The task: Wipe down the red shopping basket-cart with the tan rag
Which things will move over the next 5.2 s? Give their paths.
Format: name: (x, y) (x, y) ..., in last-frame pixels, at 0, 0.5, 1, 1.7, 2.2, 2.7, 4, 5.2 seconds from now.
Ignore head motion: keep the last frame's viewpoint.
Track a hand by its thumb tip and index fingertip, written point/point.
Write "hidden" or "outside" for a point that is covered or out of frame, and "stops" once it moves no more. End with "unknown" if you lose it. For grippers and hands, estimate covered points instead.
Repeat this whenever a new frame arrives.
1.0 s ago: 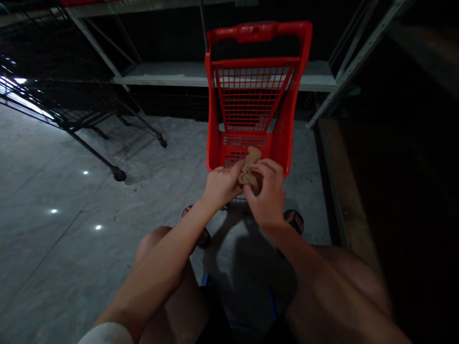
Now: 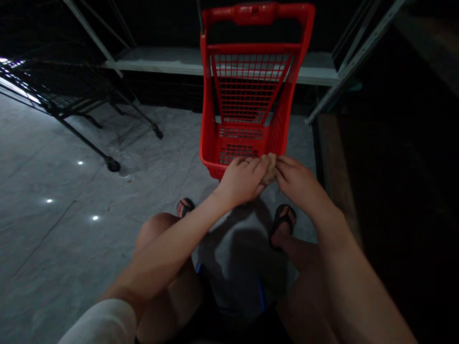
red shopping basket-cart: (247, 103) (245, 102) (243, 103) (261, 118) (272, 122) (276, 121) (264, 122) (256, 117)
tan rag: (270, 169) (227, 163) (232, 159) (230, 148) (236, 162) (280, 188) (215, 103) (317, 169)
left hand: (265, 181)/(272, 160) (224, 166)/(228, 157) (229, 162)/(237, 152) (247, 168)/(261, 166) (242, 136)/(250, 131) (280, 180)/(281, 177) (213, 106)/(218, 91) (281, 169)/(277, 166)
right hand: (274, 169)/(263, 171) (269, 164)/(264, 164) (264, 162)/(258, 158) (279, 185)/(272, 186) (283, 195)/(280, 206) (286, 194)/(281, 205) (310, 167)/(303, 170) (319, 180)/(313, 163)

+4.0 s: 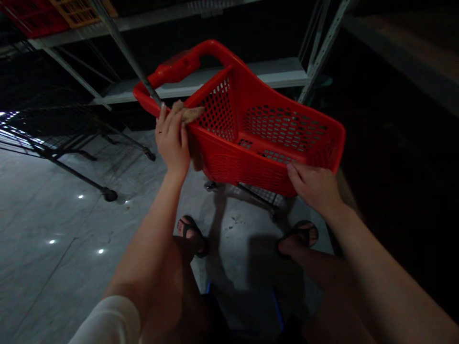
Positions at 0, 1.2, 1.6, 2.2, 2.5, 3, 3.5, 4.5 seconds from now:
red shopping basket-cart: (240, 132) (230, 130) (220, 132) (210, 137) (208, 138) (208, 136) (205, 137) (190, 133)
tan rag: (190, 124) (297, 168) (288, 164) (268, 189) (283, 169) (276, 182) (287, 167) (235, 147)
left hand: (188, 127)/(191, 113) (264, 174)/(260, 171) (242, 172)/(239, 172) (223, 172)/(224, 173) (224, 171)/(225, 172) (226, 172)/(227, 172) (228, 157)/(229, 149) (196, 147)/(191, 149)
right hand: (290, 167)/(286, 170) (301, 179)/(292, 163) (300, 177)/(291, 159) (264, 189)/(266, 180) (287, 172)/(281, 166) (268, 186)/(271, 178) (273, 171)/(284, 160) (237, 159)/(235, 148)

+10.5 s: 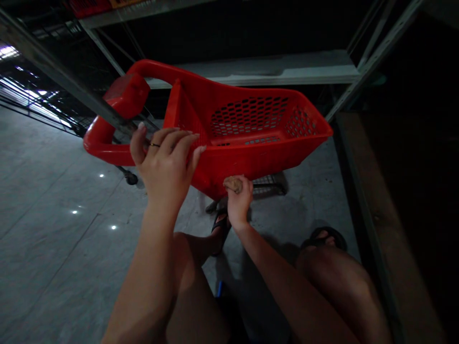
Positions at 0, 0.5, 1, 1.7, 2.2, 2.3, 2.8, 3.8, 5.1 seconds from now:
red shopping basket-cart: (219, 136) (219, 132) (224, 132) (224, 128) (225, 117) (225, 117) (226, 119) (210, 117) (216, 110)
tan rag: (234, 184) (246, 174) (236, 174) (275, 147) (251, 149) (244, 150) (245, 163) (244, 147) (235, 187)
left hand: (205, 147)/(208, 141) (210, 150)/(203, 146) (218, 147)/(212, 145) (162, 131)/(156, 139) (205, 123)/(203, 129) (202, 125)/(201, 129) (200, 127)/(200, 128) (193, 135)/(199, 121) (166, 129)/(175, 129)
right hand: (229, 186)/(233, 179) (250, 172)/(256, 167) (233, 177)/(241, 168) (266, 151)/(279, 143) unknown

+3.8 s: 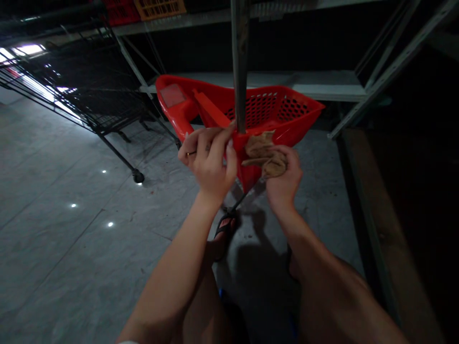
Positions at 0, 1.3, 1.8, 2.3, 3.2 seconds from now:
red shopping basket-cart: (242, 127) (248, 121) (245, 120) (237, 116) (203, 119)
tan rag: (265, 156) (245, 193) hidden hidden (274, 130)
left hand: (226, 142)/(231, 130) (205, 136)/(210, 135) (205, 136)/(210, 140) (213, 142)/(216, 142) (241, 146)/(252, 121)
right hand: (266, 165)/(268, 154) (241, 184)/(243, 184) unknown

